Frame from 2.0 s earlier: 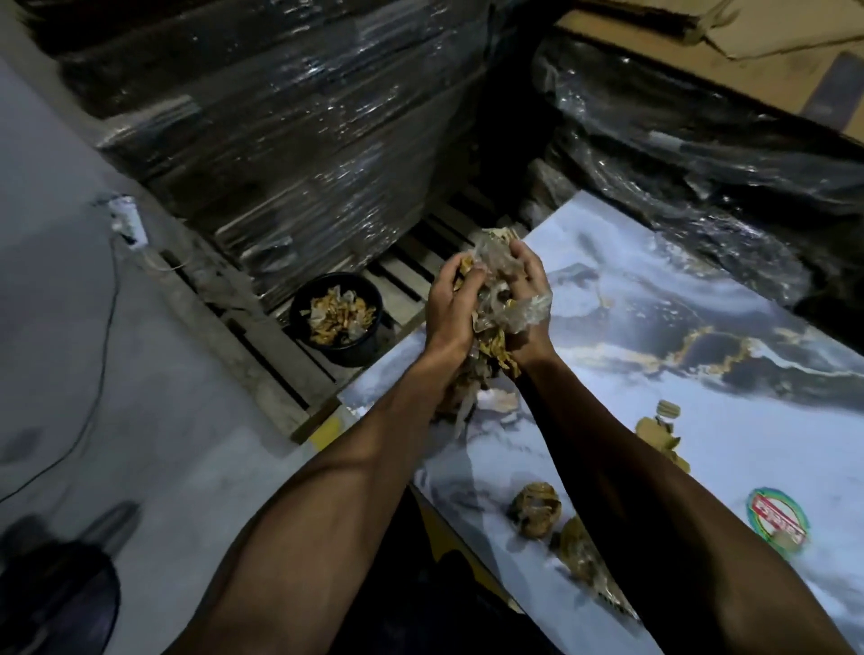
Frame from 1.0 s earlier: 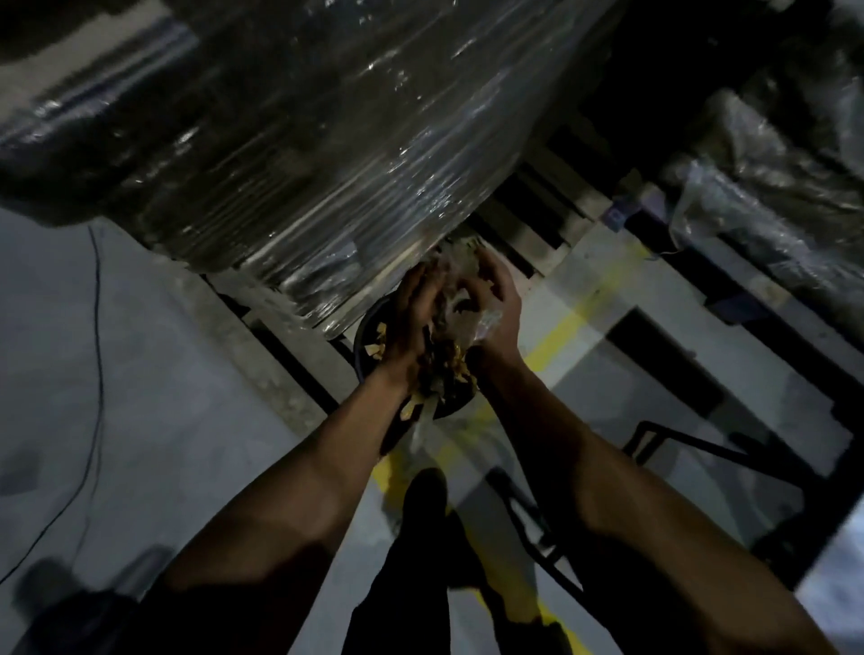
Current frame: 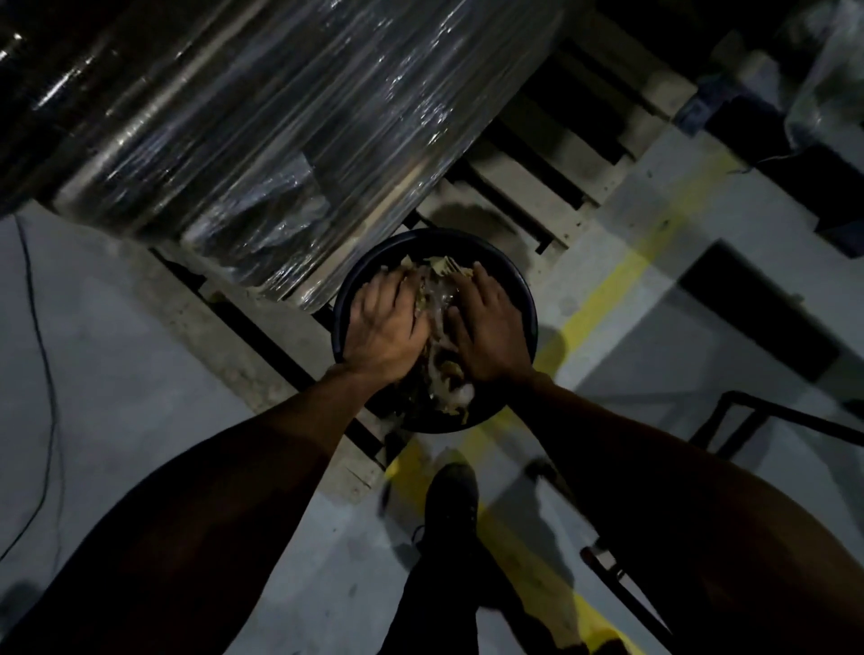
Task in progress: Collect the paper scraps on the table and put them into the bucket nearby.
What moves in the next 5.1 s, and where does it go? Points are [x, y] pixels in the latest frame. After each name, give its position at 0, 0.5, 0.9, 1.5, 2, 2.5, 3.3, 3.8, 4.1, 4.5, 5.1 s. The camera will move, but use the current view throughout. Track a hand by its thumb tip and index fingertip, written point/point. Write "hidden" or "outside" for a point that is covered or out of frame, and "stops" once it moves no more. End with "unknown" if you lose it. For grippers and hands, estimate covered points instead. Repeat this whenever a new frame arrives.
bunch of paper and clear plastic scraps: [440, 331] [455, 317] hidden hidden hidden hidden hidden hidden hidden hidden hidden
left hand: [427, 311]/[411, 272] [432, 317]/[414, 261] [546, 430]/[524, 356] unknown
right hand: [448, 302]/[454, 273] [486, 295]/[487, 284] [737, 428]/[686, 366] unknown

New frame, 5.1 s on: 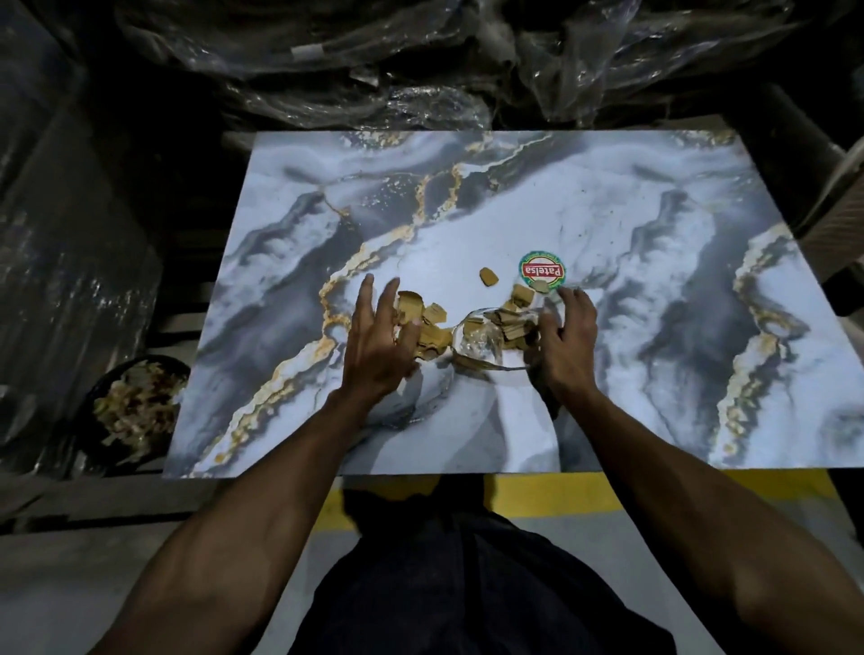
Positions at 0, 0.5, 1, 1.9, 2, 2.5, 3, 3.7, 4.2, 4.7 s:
bunch of brown paper scraps and tape: [470, 334] [475, 335] [470, 319] [365, 310] [341, 300] [173, 298] [56, 359] [106, 401] [107, 397] [92, 382]
left hand: [414, 316]/[399, 283] [447, 301]/[455, 305] [462, 289]/[482, 292] [333, 287]/[354, 279] [309, 280]/[326, 273] [131, 283]/[149, 276] outside/[48, 343] [74, 384]/[103, 388] [100, 396]/[106, 394] [85, 392]/[88, 396]
right hand: [547, 310]/[555, 294] [506, 300]/[494, 307] [478, 297]/[458, 290] [369, 273]/[339, 278] [345, 261]/[314, 270] [151, 251]/[137, 272] [40, 322]/[30, 345] [101, 370]/[82, 384] [96, 378]/[109, 387] [100, 363]/[106, 367]

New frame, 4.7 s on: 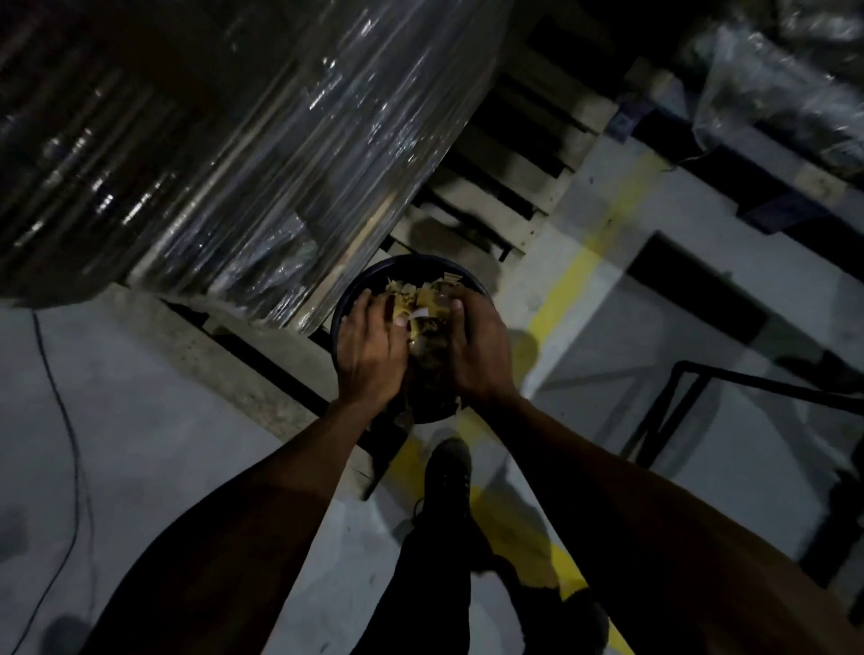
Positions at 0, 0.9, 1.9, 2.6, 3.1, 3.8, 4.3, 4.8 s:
right hand: [456, 301]/[446, 297] outside outside outside outside outside outside outside

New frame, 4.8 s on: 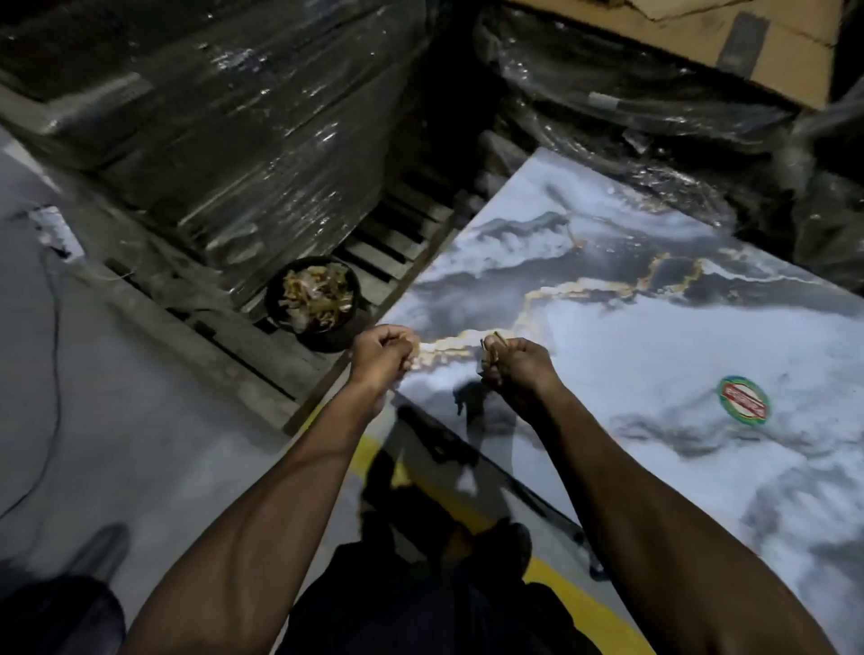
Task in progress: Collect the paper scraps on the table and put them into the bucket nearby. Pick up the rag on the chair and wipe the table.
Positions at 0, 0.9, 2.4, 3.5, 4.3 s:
small brown paper scrap: [406, 354] [272, 269] hidden hidden hidden
small clump of brown paper scraps: [493, 358] [301, 231] hidden hidden hidden
left hand: [409, 342]/[416, 344] [270, 268]/[272, 262] [262, 234]/[275, 244] [429, 532]/[423, 535] outside
right hand: [486, 340]/[489, 354] [319, 237]/[306, 230] [340, 216]/[311, 230] [483, 601]/[505, 588] outside

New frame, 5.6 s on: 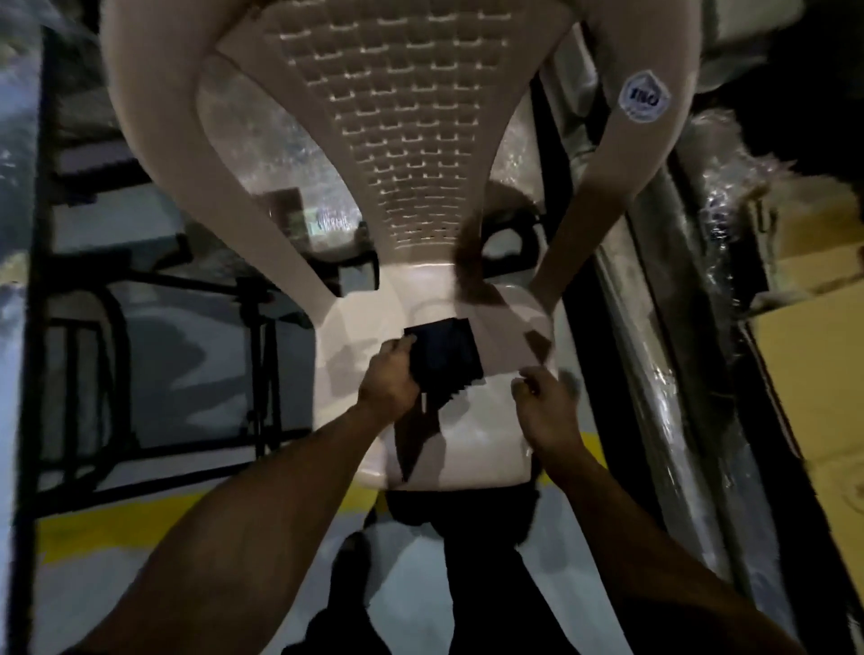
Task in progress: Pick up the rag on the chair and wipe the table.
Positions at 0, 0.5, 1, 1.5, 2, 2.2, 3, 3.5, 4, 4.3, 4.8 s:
dark rag: [444, 355] [452, 349] [348, 393] outside outside outside outside outside outside outside outside
left hand: [411, 377]/[410, 339] [427, 353]/[433, 337] [337, 377]/[355, 369] outside outside outside outside outside outside outside outside
right hand: [513, 381]/[515, 376] [505, 363]/[504, 354] [439, 373]/[440, 334] outside outside outside outside outside outside outside outside

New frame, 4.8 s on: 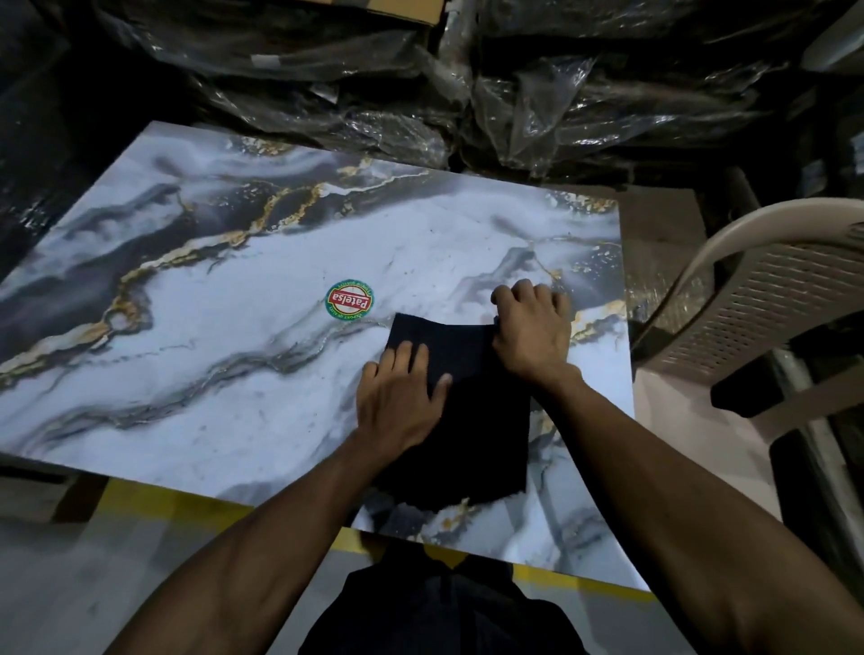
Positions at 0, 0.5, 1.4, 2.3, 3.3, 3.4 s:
dark rag: [455, 408] [461, 403] [555, 382] [543, 420] [487, 506] [540, 530]
left hand: [441, 379]/[416, 357] [378, 364]/[367, 338] [380, 367]/[366, 330] [403, 419]/[388, 377] [393, 408]/[383, 371] [396, 410]/[384, 372]
right hand: [504, 323]/[504, 305] [416, 378]/[441, 338] [531, 354]/[563, 333] [511, 390]/[551, 365] [442, 485]/[471, 441] [494, 498]/[529, 458]

